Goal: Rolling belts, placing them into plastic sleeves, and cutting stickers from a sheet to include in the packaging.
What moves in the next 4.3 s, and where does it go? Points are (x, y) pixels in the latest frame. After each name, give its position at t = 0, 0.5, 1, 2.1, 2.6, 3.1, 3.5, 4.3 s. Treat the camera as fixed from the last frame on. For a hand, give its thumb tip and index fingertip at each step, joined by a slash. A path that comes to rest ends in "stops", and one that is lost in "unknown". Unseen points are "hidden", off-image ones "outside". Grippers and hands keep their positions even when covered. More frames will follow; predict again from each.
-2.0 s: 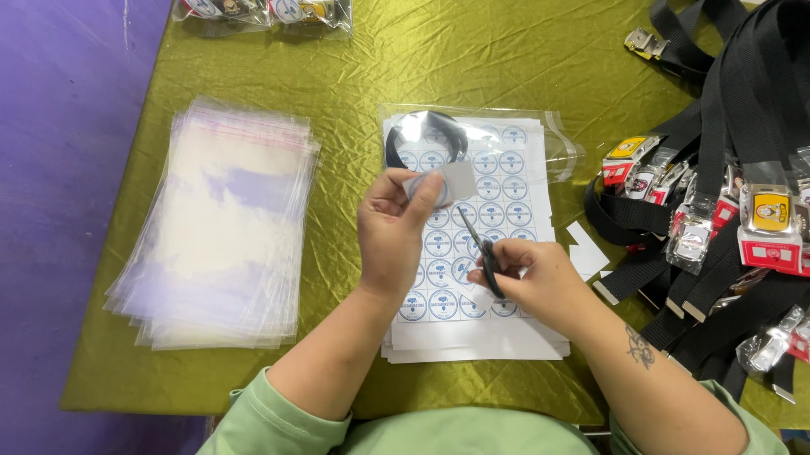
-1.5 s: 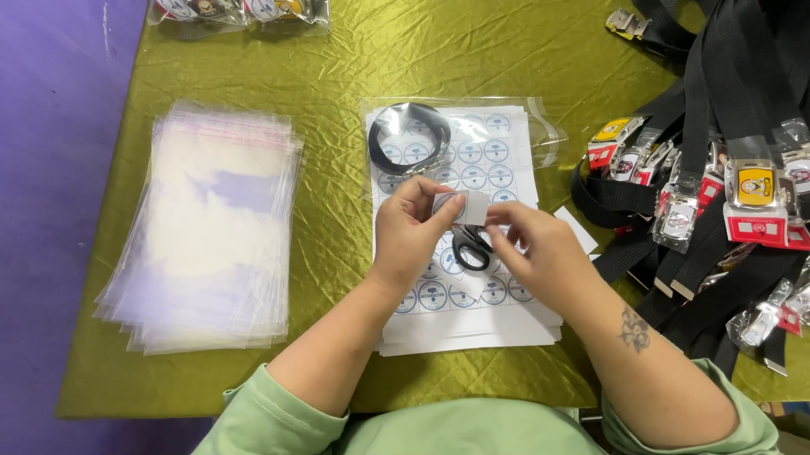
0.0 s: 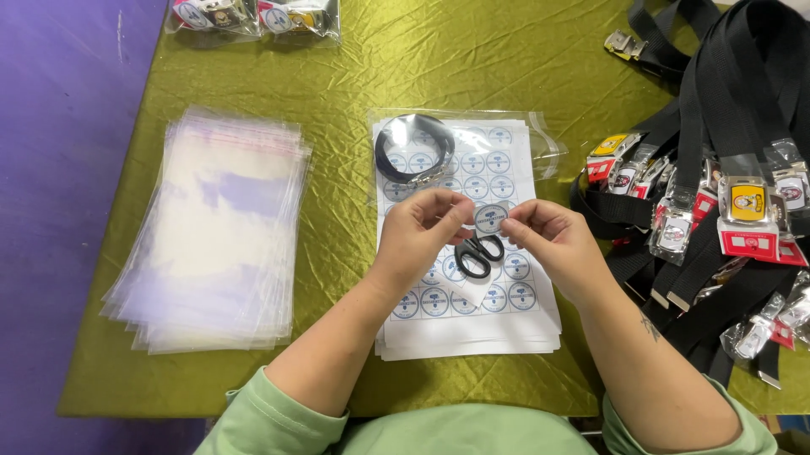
cut-out blue logo sticker: (490, 219) (581, 164) (529, 179) (432, 213) (419, 214) (413, 217) stops
rolled black belt in clear plastic sleeve: (421, 149) (418, 152) (418, 159) (426, 186) (425, 189) stops
left hand: (468, 205)/(471, 205) (391, 171)/(388, 144) (376, 189)/(370, 147) (405, 235)/(399, 173) (419, 236)/(402, 175) (421, 236)/(406, 176) (421, 238)/(408, 177) (413, 239)/(411, 180)
right hand: (503, 224)/(502, 222) (588, 170)/(592, 164) (541, 186)/(529, 177) (453, 215)/(447, 210) (438, 213)/(430, 214) (434, 202)/(441, 230) (436, 218)/(426, 223) (412, 214)/(441, 232)

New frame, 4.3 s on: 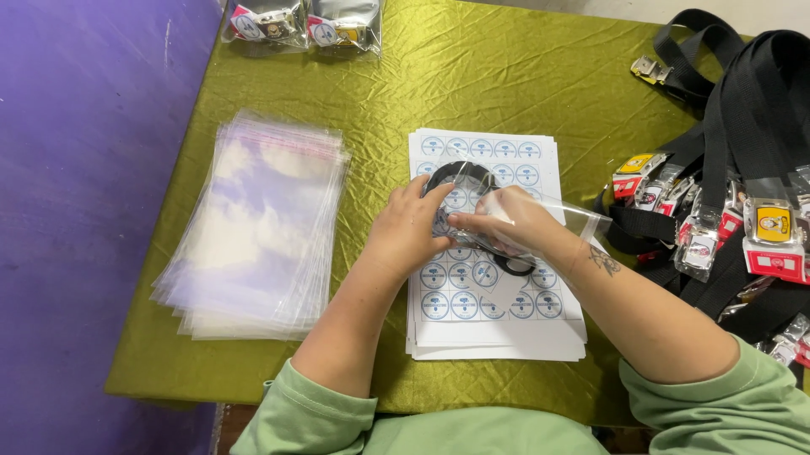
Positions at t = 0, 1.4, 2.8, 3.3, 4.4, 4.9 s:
cut-out blue logo sticker: (447, 221) (446, 209) (476, 213) (486, 214) (506, 186) (506, 188)
rolled black belt in clear plastic sleeve: (463, 198) (453, 175) (446, 195) (446, 204) (467, 178) (468, 178)
left hand: (449, 241)/(449, 185) (439, 221)/(416, 169) (411, 165)/(397, 160) (413, 167)/(414, 173) (432, 155)/(437, 153) (423, 153)/(429, 151)
right hand: (450, 217)/(475, 236) (590, 155)/(580, 159) (498, 180)/(499, 188) (490, 185)/(491, 185) (520, 164)/(522, 152) (530, 154)/(530, 149)

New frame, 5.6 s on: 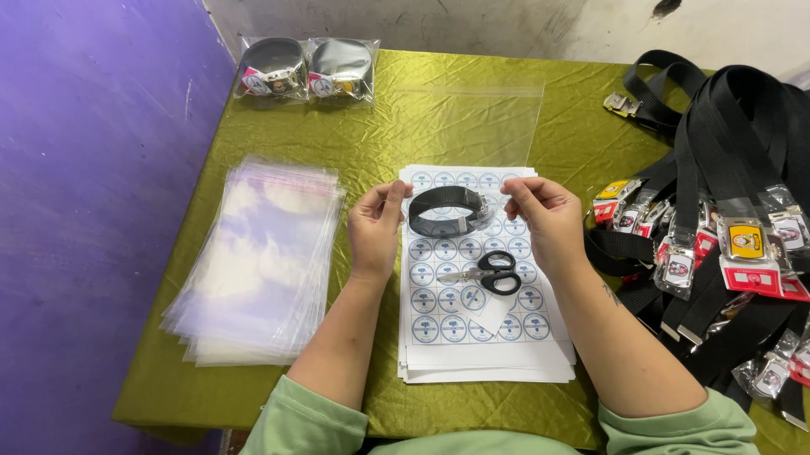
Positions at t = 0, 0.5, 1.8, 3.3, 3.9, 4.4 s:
cut-out blue logo sticker: (482, 216) (482, 225) (498, 221) (467, 207) (479, 231) (473, 228)
rolled black belt in clear plastic sleeve: (449, 209) (448, 214) (460, 196) (432, 193) (460, 201) (463, 195)
left hand: (401, 183)/(411, 188) (397, 189)/(404, 201) (400, 187)/(400, 169) (417, 190)/(421, 184) (424, 191)/(433, 188) (430, 200)/(427, 191)
right hand: (510, 183)/(509, 182) (510, 190)/(516, 166) (501, 192)/(504, 195) (502, 195)/(507, 190) (489, 208)/(480, 194) (487, 205)/(480, 194)

